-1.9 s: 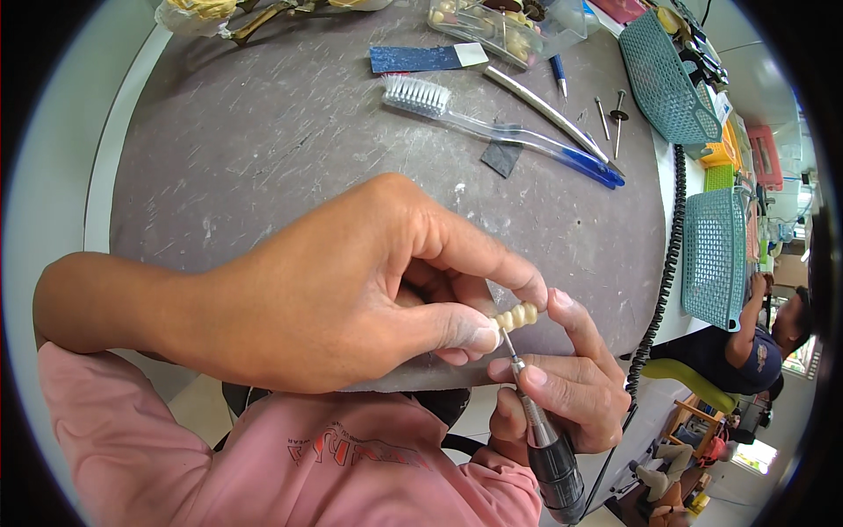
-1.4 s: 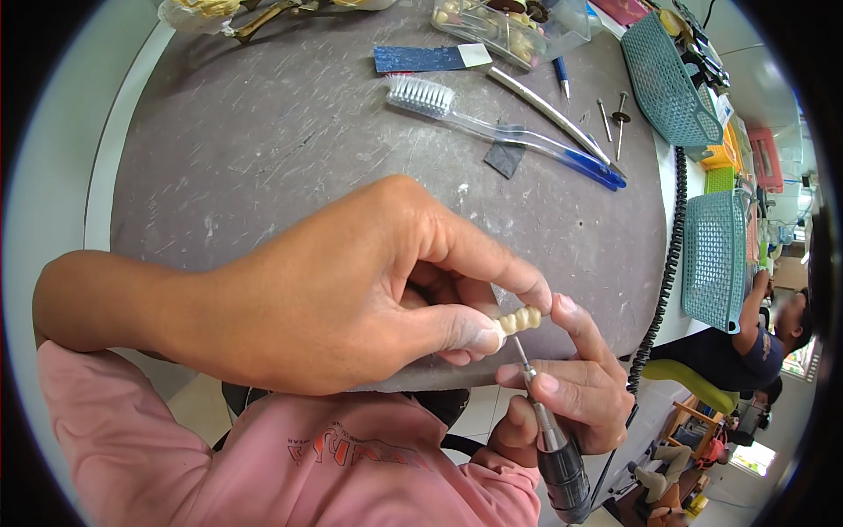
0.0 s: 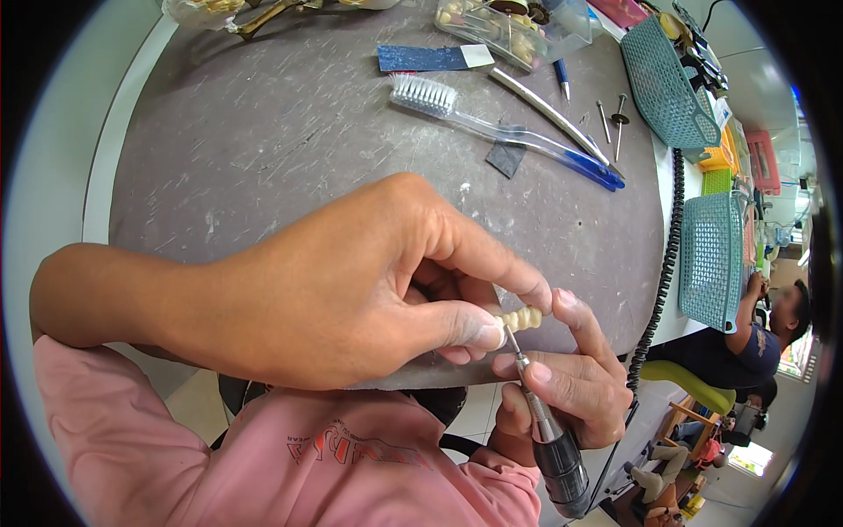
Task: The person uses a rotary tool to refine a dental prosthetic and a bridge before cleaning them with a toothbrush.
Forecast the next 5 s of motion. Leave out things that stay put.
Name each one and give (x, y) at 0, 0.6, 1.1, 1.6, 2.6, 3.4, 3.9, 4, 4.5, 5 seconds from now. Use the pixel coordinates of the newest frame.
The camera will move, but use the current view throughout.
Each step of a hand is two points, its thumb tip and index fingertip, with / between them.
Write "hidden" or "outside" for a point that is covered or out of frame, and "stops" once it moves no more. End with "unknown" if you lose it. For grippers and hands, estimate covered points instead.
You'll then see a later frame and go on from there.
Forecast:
ivory dental bridge: (520, 320) (521, 318) (516, 314) (510, 275) (492, 207) (502, 196) (486, 209) (490, 210) (483, 210) (498, 214)
black rotary handpiece: (553, 441) (558, 441) (563, 441) (715, 254) (661, 175) stops
clear and blue toothbrush: (507, 134) (507, 134) (507, 134) (507, 134) (655, 141) (573, 265) (564, 241) (580, 244) (576, 257) (615, 297)
left hand: (482, 343)/(537, 301) (485, 347)/(532, 301) (479, 341)/(528, 293) (480, 301)/(518, 254) (462, 236)/(493, 189) (472, 233)/(503, 193) (460, 228)/(493, 190) (462, 226)/(492, 189) (460, 232)/(491, 192) (461, 241)/(501, 200)
right hand: (484, 404)/(526, 364) (493, 394)/(541, 361) (497, 389)/(550, 361) (671, 255)/(681, 236) (658, 199)/(666, 178) (582, 294)/(595, 248) (568, 272)/(587, 226) (576, 273)/(599, 223) (572, 279)/(590, 235) (603, 311)/(624, 273)

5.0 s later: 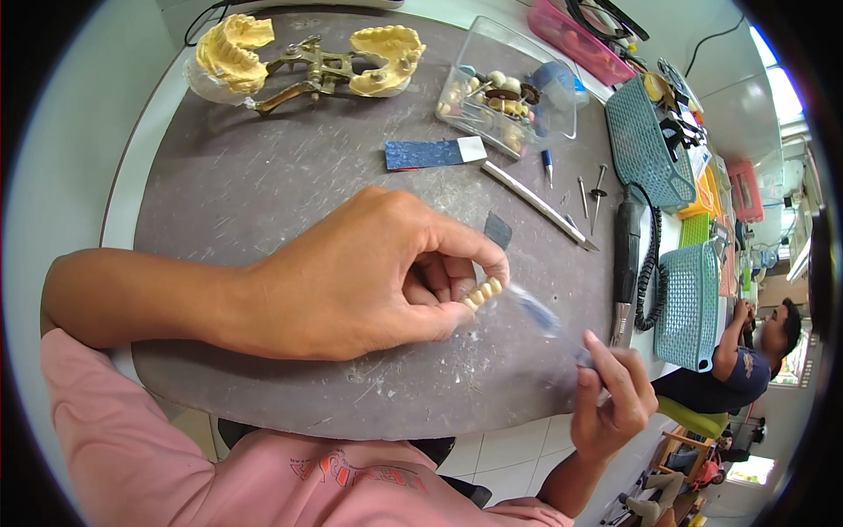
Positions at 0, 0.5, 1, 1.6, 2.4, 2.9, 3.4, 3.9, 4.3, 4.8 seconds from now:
ivory dental bridge: (482, 294) (481, 291) (488, 289) (490, 291) (494, 293) (488, 296) (487, 296) (483, 301) (475, 301) (459, 272)
clear and blue toothbrush: (582, 356) (616, 289) (581, 210) stops
left hand: (451, 318)/(485, 280) (458, 320)/(505, 271) (458, 299)/(478, 278) (460, 299)/(478, 277) (460, 301)/(469, 278) (449, 306)/(469, 279) (450, 313)/(471, 282) (452, 311)/(471, 277) (450, 315)/(478, 271) (423, 273)/(443, 262)
right hand: (575, 364)/(593, 332) (618, 331)/(627, 301) (537, 291)/(549, 249) (493, 313)/(500, 283) (494, 320)/(505, 285) (494, 321)/(506, 288) (490, 320)/(506, 287) (480, 329)/(503, 291) (473, 323)/(497, 297) (655, 308)/(655, 282)

